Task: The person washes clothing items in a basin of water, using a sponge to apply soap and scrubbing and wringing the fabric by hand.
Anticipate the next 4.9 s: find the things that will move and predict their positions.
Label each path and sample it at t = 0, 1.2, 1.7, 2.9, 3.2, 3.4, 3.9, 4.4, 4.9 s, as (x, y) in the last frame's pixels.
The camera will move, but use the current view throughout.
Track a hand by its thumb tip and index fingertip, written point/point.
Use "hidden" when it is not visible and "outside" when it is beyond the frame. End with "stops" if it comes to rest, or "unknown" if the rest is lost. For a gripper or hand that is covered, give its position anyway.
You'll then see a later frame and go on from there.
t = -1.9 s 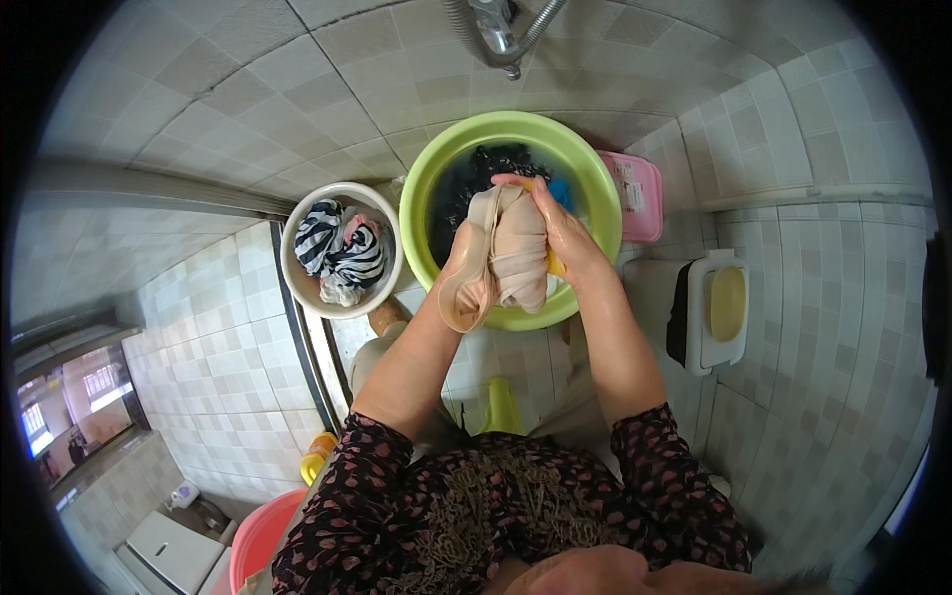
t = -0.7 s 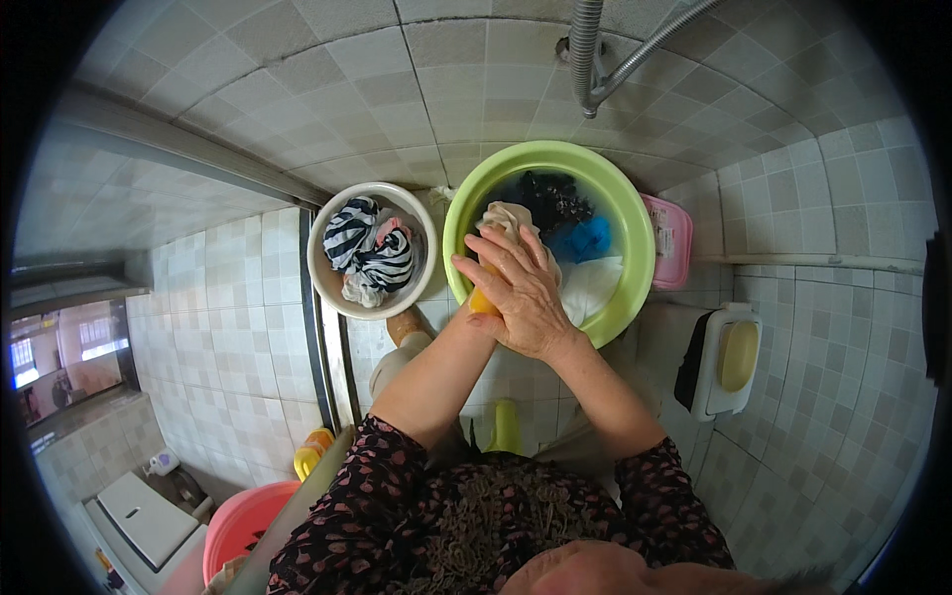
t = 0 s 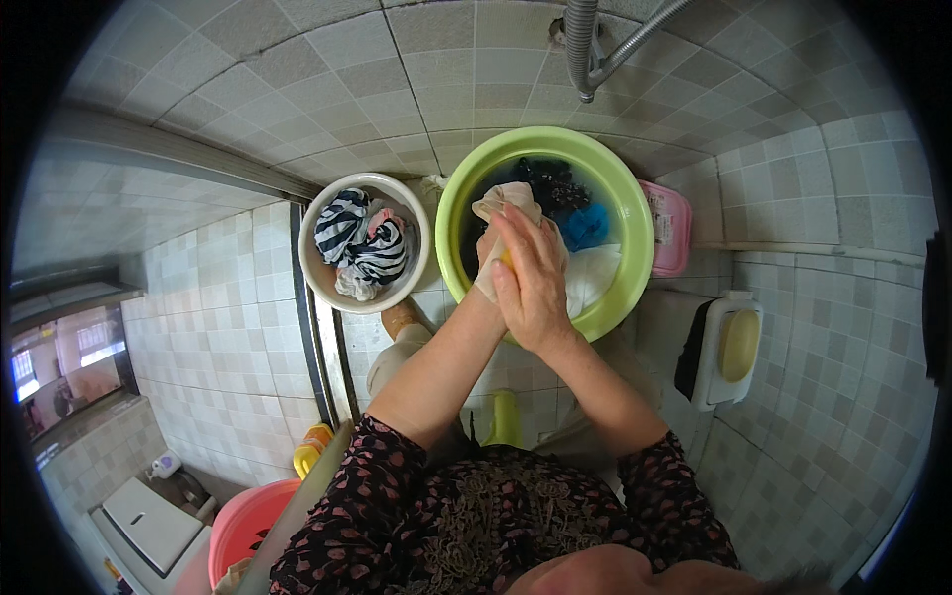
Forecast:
beige bra: (503, 208) (524, 248) (514, 241) (545, 231) (536, 268) (540, 257) (514, 234) (524, 222) (537, 209)
yellow soap bar: (507, 259) (580, 281) (566, 277) (604, 262) (546, 217) (573, 287) (569, 261) (583, 239) (573, 247)
left hand: (490, 211)/(520, 203) (501, 200)/(531, 201) (479, 198)/(505, 200) (517, 196)/(543, 195) (520, 212)/(547, 215) (519, 209)/(550, 211) (469, 193)/(515, 183) (467, 161)/(519, 170) (521, 181)/(534, 193)
right hand: (502, 264)/(501, 215) (571, 220)/(551, 217) (542, 254)/(540, 224) (572, 236)/(595, 205) (526, 212)/(526, 194) (554, 195)/(531, 195) (564, 200)/(528, 207) (575, 206)/(575, 191) (539, 221)/(539, 202)

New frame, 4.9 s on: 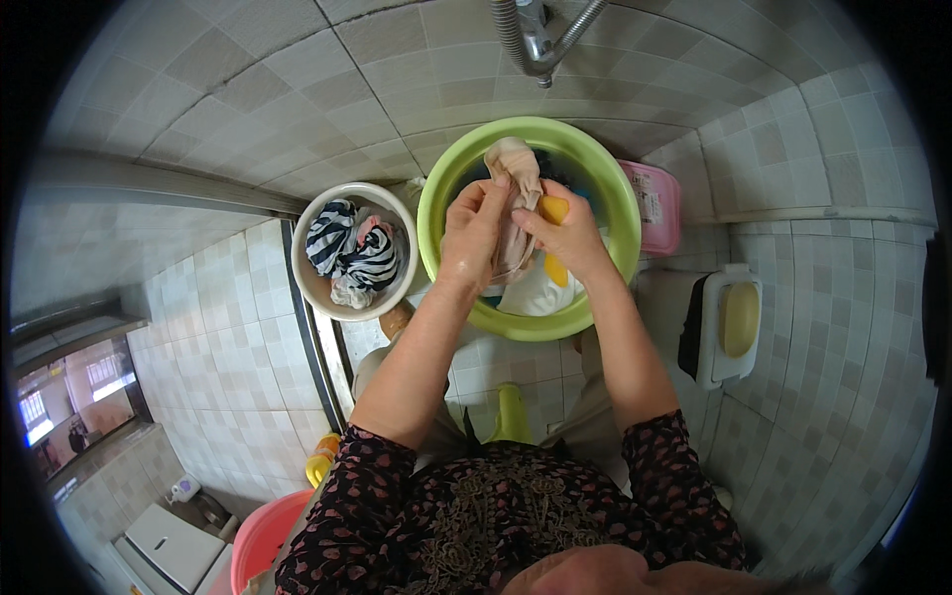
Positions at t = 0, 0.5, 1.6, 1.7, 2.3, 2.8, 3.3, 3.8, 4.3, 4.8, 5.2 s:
beige bra: (515, 201) (507, 218) (531, 219) (528, 219) (538, 267) (532, 233) (526, 297) (541, 270) (517, 243) (472, 201) (494, 204)
yellow soap bar: (555, 235) (572, 251) (629, 191) (630, 205) (576, 281) (600, 254) (497, 232) (585, 281) (571, 283) (559, 229) (540, 220)
left hand: (495, 174)/(511, 185) (465, 169)/(504, 167) (501, 183)/(531, 183) (499, 183)/(529, 182) (523, 207)/(549, 215) (498, 188)/(546, 189) (504, 209)/(535, 204) (513, 213)/(547, 211) (477, 189)/(523, 180) (420, 176)/(461, 152) (463, 172)/(483, 166)
right hand: (517, 212)/(518, 194) (552, 201)/(538, 184) (590, 179)/(602, 167) (582, 187)/(597, 172) (537, 191)/(525, 198) (598, 176)/(596, 166) (480, 241)/(485, 190) (535, 192)/(528, 176) (557, 177)/(513, 197) (543, 205)/(539, 186) (525, 218)/(539, 183)

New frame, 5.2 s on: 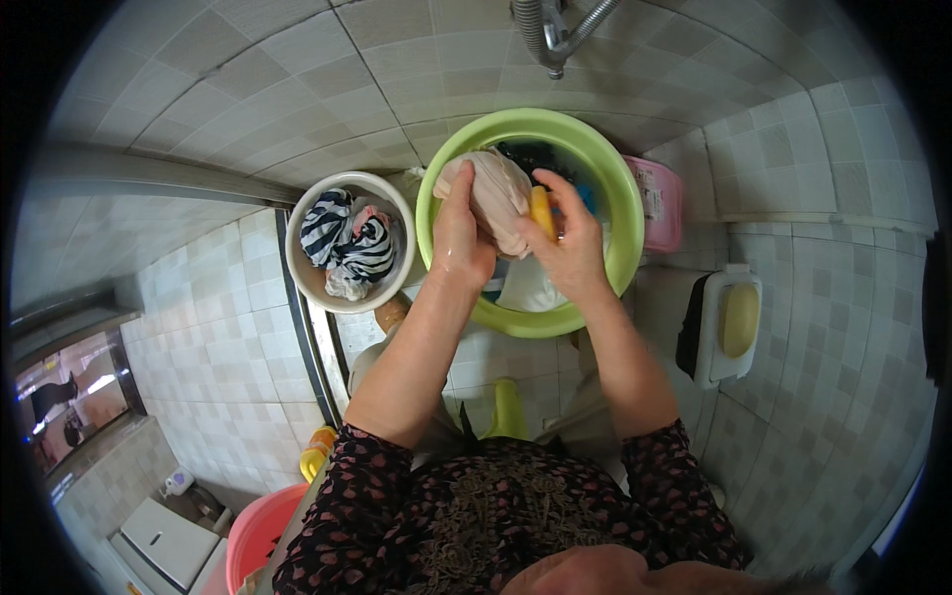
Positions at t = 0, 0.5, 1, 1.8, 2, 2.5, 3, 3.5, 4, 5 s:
beige bra: (495, 198) (535, 175) (513, 180) (536, 246) (548, 240) (526, 211) (572, 198) (535, 210) (494, 179) (556, 201)
yellow soap bar: (543, 216) (598, 241) (616, 232) (557, 237) (567, 236) (592, 235) (630, 239) (541, 288) (511, 251) (581, 257)
left hand: (464, 164)/(485, 157) (465, 166)/(501, 154) (446, 165)/(489, 154) (506, 187)/(536, 196) (498, 168)/(547, 180) (490, 162)/(518, 159) (523, 176)/(536, 170) (530, 185)/(548, 174) (501, 190)/(539, 170) (540, 215)/(571, 205)
right hand: (528, 213)/(543, 177) (608, 187)/(595, 185) (607, 185)/(608, 176) (563, 173)/(539, 174) (563, 189)/(530, 187) (567, 194)/(563, 179) (654, 176)/(636, 161) (520, 282)/(526, 262) (501, 237)/(513, 174) (610, 160)/(594, 154)

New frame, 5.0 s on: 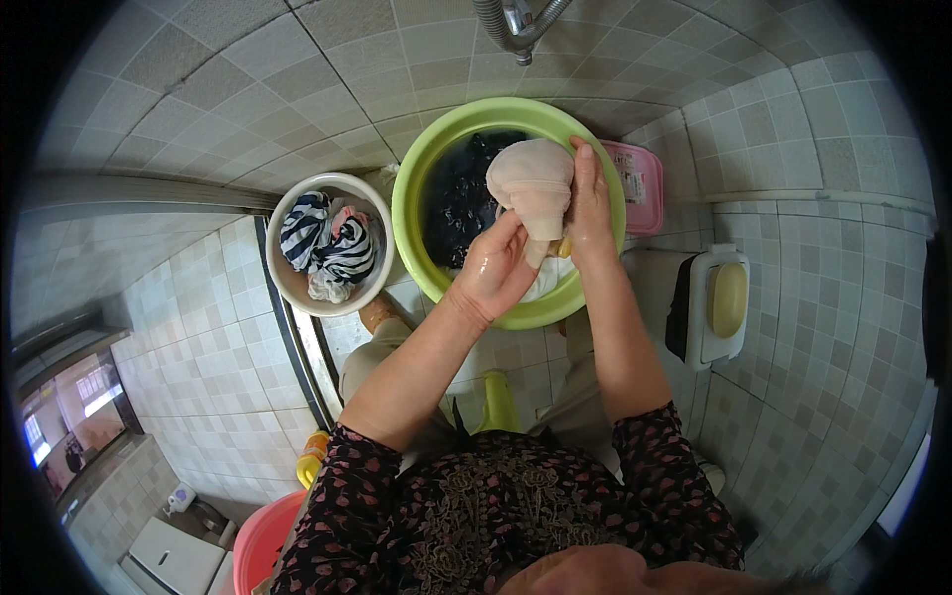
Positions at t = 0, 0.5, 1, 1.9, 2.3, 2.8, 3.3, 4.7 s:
beige bra: (533, 190) (486, 205) (521, 235) (529, 264) (525, 233) (510, 209) (526, 184) (530, 202)
yellow soap bar: (561, 245) (590, 204) (549, 267) (556, 250) (555, 219) (557, 242) (574, 231) (636, 178)
left hand: (516, 206)/(547, 193) (468, 186)/(502, 177) (519, 204)/(537, 205) (542, 228)/(550, 240) (526, 202)/(526, 194) (482, 168)/(499, 168) (473, 161)/(530, 165) (462, 171)/(514, 154)
right hand: (585, 145)/(569, 140) (615, 152)/(581, 142) (553, 160)/(533, 152) (523, 174)/(544, 145) (540, 178)/(534, 164) (540, 183)/(531, 179) (561, 187)/(558, 164) (601, 155)/(595, 141)

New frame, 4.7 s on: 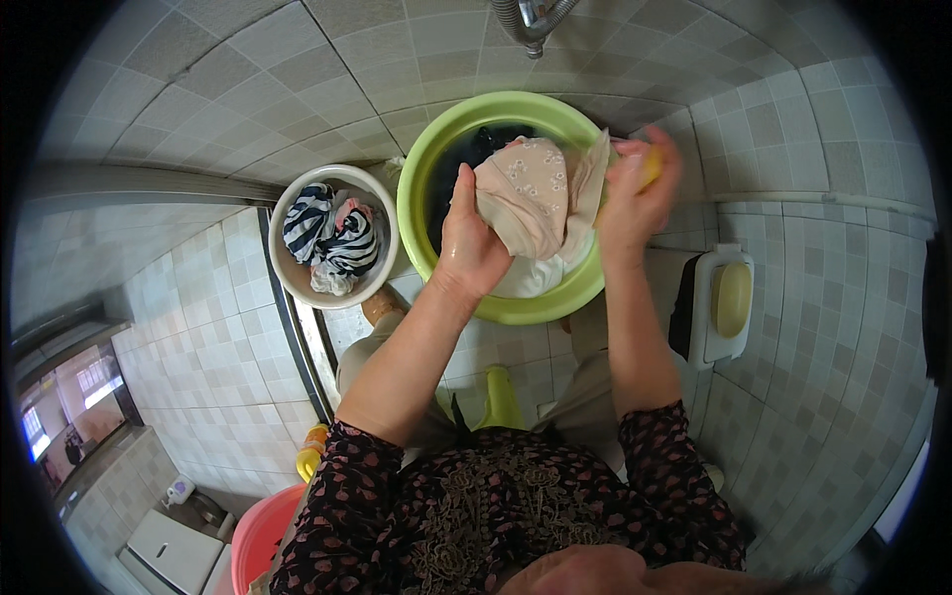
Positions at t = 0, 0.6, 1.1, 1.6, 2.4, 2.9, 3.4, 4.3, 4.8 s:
beige bra: (535, 196) (522, 183) (534, 181) (493, 200) (508, 234) (475, 222) (547, 169) (495, 281) (505, 250)
yellow soap bar: (643, 174) (586, 178) (590, 220) (504, 279) (564, 163) (582, 239) (573, 222) (489, 210) (592, 232)
left hand: (467, 164)/(520, 148) (457, 156)/(512, 145) (509, 162)/(499, 127) (458, 156)/(503, 145) (512, 195)/(541, 173) (422, 171)/(471, 148) (471, 155)/(526, 164) (497, 185)/(537, 182) (538, 233)/(542, 195)
right hand: (608, 151)/(602, 136) (608, 139)/(563, 141) (565, 174)/(561, 142) (482, 287)/(477, 250) (540, 146)/(550, 140) (545, 246)/(518, 199) (549, 217)/(543, 196) (469, 218)/(477, 177) (581, 145)/(562, 151)

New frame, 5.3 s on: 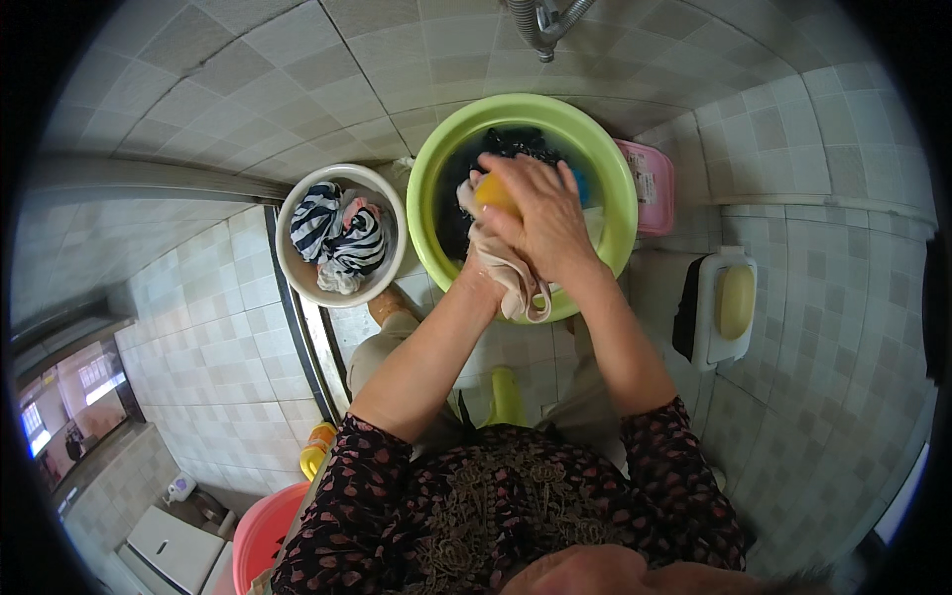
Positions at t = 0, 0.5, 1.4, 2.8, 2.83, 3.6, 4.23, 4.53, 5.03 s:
beige bra: (506, 265) (534, 235) (526, 214) (551, 216) (552, 213) (549, 189) (528, 230) (541, 215) (560, 203)
yellow soap bar: (495, 196) (589, 192) (609, 240) (739, 307) stops
left hand: (530, 185)/(546, 183) (555, 198)/(556, 192) (497, 174)/(515, 175) (509, 167)/(552, 168) (503, 166)/(550, 164) (514, 183)/(540, 191) (545, 219)/(544, 206) (518, 178)/(547, 183) (506, 174)/(531, 179)
right hand: (485, 213)/(489, 155) (580, 154)/(575, 140) (606, 160)/(615, 144) (704, 251)/(713, 236) (680, 241)/(688, 223) (520, 228)/(529, 227) (501, 231)/(524, 212) (570, 173)/(577, 167) (604, 168)/(577, 155)

